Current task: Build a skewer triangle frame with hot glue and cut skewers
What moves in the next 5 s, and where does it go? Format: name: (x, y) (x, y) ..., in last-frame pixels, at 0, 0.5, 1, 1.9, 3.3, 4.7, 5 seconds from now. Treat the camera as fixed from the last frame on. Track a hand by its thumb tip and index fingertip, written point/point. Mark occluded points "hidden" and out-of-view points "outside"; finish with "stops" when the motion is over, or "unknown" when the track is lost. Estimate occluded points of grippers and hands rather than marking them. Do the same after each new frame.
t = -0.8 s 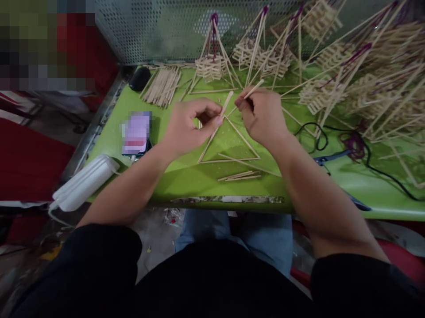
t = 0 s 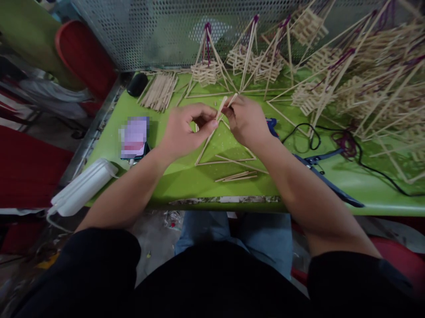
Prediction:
left hand: (220, 122)/(216, 122) (220, 122)/(217, 121) (222, 122)/(217, 121) (222, 123)/(217, 122) (203, 101)/(222, 89) (222, 129)/(219, 117) (222, 130)/(219, 113)

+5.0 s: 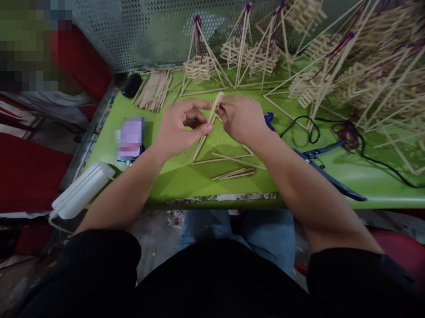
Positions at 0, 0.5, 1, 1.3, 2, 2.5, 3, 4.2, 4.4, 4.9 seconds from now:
long bamboo skewer: (242, 162) (242, 162) (242, 162) (242, 162) (242, 163) (229, 125) stops
left hand: (214, 127)/(212, 110) (215, 123)/(211, 114) (215, 125)/(211, 115) (213, 125)/(209, 113) (213, 124)/(209, 112) (214, 125)/(209, 112) (213, 124)/(208, 110) (213, 124)/(205, 113) (212, 124)/(205, 112) (214, 125)/(206, 98)
right hand: (219, 109)/(218, 113) (218, 108)/(216, 113) (218, 110)/(217, 114) (221, 112)/(219, 111) (230, 158)/(230, 159) (222, 121)/(230, 124) (224, 115)/(225, 119) (222, 115)/(222, 120) stops

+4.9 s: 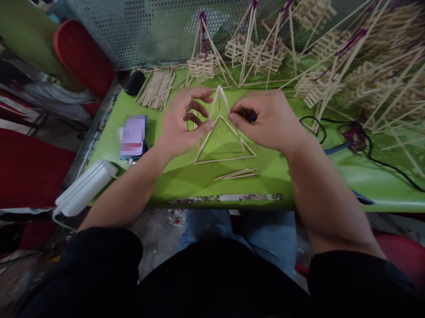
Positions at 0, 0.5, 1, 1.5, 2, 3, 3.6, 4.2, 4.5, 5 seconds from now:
long bamboo skewer: (233, 123) (235, 123) (237, 123) (239, 123) stops
left hand: (218, 124)/(211, 96) (218, 127)/(214, 99) (217, 126)/(213, 100) (216, 127)/(214, 102) (218, 127)/(215, 103) stops
right hand: (228, 117)/(227, 122) (225, 121)/(235, 127) (230, 123)/(236, 128) (233, 123)/(239, 128) (233, 124)/(241, 128) (231, 119)/(220, 119) (227, 120)/(219, 118) (226, 114)/(224, 85) (223, 113)/(221, 89) (226, 113)/(222, 91)

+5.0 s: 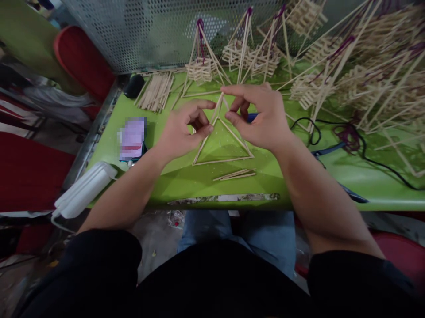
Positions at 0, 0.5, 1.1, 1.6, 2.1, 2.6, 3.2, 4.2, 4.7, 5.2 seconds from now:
left hand: (214, 128)/(215, 108) (214, 128)/(215, 109) (214, 128)/(215, 110) (215, 129)/(219, 97) (217, 129)/(221, 96) (216, 130)/(221, 99) (213, 129)/(221, 99) (204, 105)/(194, 114) (205, 105)/(197, 118) (198, 98)/(196, 117)
right hand: (223, 114)/(219, 94) (225, 114)/(218, 95) (225, 116)/(219, 98) (226, 116)/(218, 97) (226, 115)/(218, 97) (227, 112)/(216, 98) (230, 106)/(218, 96) (231, 111)/(220, 96) (228, 116)/(218, 93) (228, 117)/(218, 101)

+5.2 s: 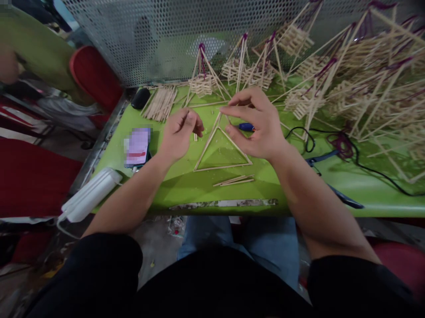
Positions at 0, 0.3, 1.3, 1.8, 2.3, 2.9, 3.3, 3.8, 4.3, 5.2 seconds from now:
left hand: (199, 111)/(198, 127) (207, 118)/(199, 126) (168, 113)/(167, 115) (137, 127)/(139, 127) (157, 96)/(154, 100) (216, 138)/(219, 109) (216, 141)/(220, 113) (217, 138)/(224, 116) (214, 137)/(222, 116) (213, 138)/(220, 116)
right hand: (226, 128)/(217, 114) (228, 126)/(218, 114) (223, 132)/(216, 117) (230, 117)/(217, 116) (233, 117)/(215, 113) (228, 125)/(218, 112) (227, 123)/(219, 111) (229, 110)/(224, 110) (227, 112)/(226, 108) (225, 115)/(228, 103)

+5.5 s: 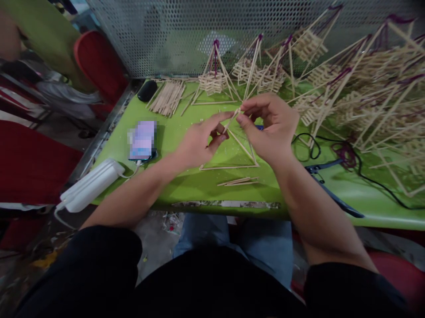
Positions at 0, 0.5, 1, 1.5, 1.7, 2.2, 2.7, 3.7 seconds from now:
left hand: (223, 137)/(233, 116) (224, 138)/(234, 116) (222, 138)/(234, 116) (223, 137)/(230, 109) (221, 136)/(229, 108) (219, 133)/(226, 107) (218, 131)/(224, 113) (222, 133)/(225, 120)
right hand: (239, 115)/(241, 107) (240, 114)/(239, 109) (240, 113)/(240, 113) (246, 109)/(245, 109) (249, 106)/(249, 108) (263, 93)/(261, 119) (302, 75)/(307, 99) (243, 108)/(245, 105)

